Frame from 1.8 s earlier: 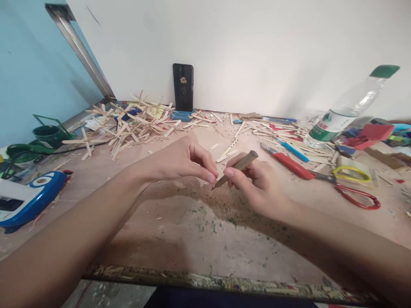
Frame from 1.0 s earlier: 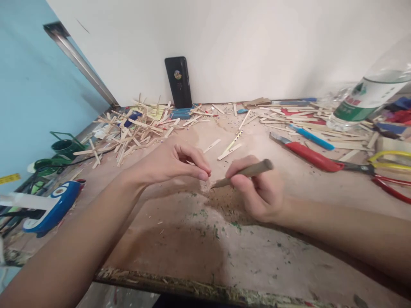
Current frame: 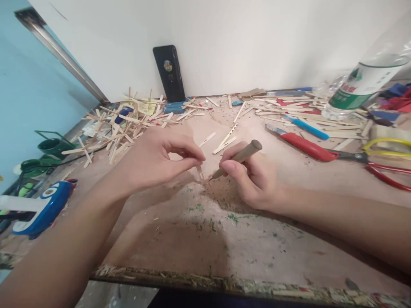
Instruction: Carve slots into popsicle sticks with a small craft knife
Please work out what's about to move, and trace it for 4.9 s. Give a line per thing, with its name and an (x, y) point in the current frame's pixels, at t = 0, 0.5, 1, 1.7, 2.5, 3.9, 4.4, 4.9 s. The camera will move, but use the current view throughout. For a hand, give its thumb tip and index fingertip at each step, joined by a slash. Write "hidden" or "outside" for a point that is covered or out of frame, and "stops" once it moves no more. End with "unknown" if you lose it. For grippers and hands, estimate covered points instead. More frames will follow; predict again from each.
craft knife with olive-brown handle: (235, 160) (228, 144) (218, 160) (216, 155) (223, 147) (218, 152) (223, 155) (228, 151)
slotted wooden popsicle stick: (201, 175) (195, 176) stops
left hand: (202, 158)/(204, 163) (203, 172)/(201, 166) (202, 173)/(198, 170) (202, 172)/(197, 171) (202, 172)/(196, 171) stops
right hand: (223, 161)/(222, 171) (212, 146)/(214, 158) (208, 164)/(207, 166) (206, 155)/(209, 164) (205, 149)/(210, 159) (210, 151)/(210, 160) (214, 156)/(211, 163) (208, 155)/(208, 165)

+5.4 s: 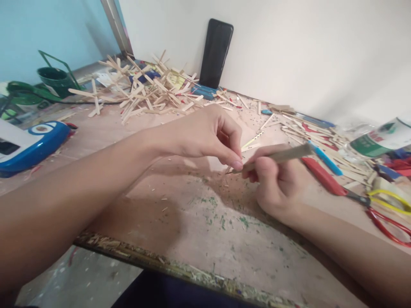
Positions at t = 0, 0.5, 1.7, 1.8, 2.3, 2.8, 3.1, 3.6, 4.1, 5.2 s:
craft knife with olive-brown handle: (273, 159) (252, 159) (281, 144) (282, 143) (272, 152) (264, 158) (266, 157) (262, 180) (265, 155) hidden
slotted wooden popsicle stick: (229, 170) (227, 170) (244, 187) (245, 182) (244, 173) (233, 180) (234, 175) (256, 166) (249, 161) (239, 203)
left hand: (240, 168)/(234, 166) (241, 167)/(235, 166) (230, 174)/(227, 181) (233, 166)/(232, 174) (244, 153)/(242, 166) (242, 161)/(248, 164) (243, 154)/(243, 157) (258, 138)/(255, 132) (248, 148)/(235, 154) (221, 187)/(220, 201)
right hand: (262, 157)/(249, 167) (246, 156)/(241, 167) (283, 123)/(269, 140) (283, 124)/(269, 140) (262, 143)/(254, 159) (249, 155)/(247, 163) (251, 148)/(252, 163) (236, 163)/(230, 178) (244, 165)/(256, 173) unknown

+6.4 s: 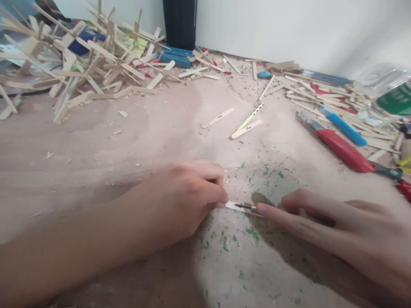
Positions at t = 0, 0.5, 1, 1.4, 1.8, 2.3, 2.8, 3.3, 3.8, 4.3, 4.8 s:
craft knife with olive-brown handle: (279, 217) (286, 215) (290, 213) (292, 218) (293, 218) (299, 219) (288, 221) (294, 220) stops
right hand: (285, 231)/(251, 211) (268, 217)/(245, 213) (267, 212)/(244, 215) (270, 212)/(248, 211) (271, 215)/(248, 216) (272, 215)/(249, 213) (281, 222)/(251, 212) (268, 217)/(245, 214) (265, 212)/(239, 210) (267, 214)/(240, 208) (268, 216)/(242, 208)

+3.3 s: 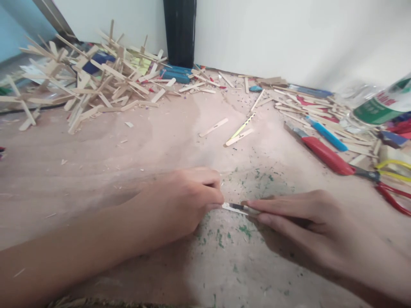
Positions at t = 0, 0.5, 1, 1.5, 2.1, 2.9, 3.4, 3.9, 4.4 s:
craft knife with olive-brown handle: (279, 216) (280, 216) (279, 217) (280, 217) (291, 194) (283, 217) (285, 223) (289, 229) (287, 225)
slotted wooden popsicle stick: (235, 210) (235, 210) (235, 210) (235, 210) (238, 205) (236, 217) (227, 224) (233, 222) (236, 215)
left hand: (214, 194)/(207, 218) (213, 193)/(208, 219) (213, 194)/(209, 218) (213, 195)/(209, 217) (213, 187)/(216, 203) (211, 194)/(210, 210) (214, 209)/(216, 228) (209, 194)/(210, 214) (207, 200)/(204, 223)
right hand: (258, 215)/(238, 212) (255, 210)/(232, 209) (256, 212)/(234, 207) (257, 213)/(235, 207) (272, 190)/(264, 188) (263, 211)/(238, 206) (266, 217)/(241, 214) (271, 222)/(244, 220) (273, 221)/(245, 217)

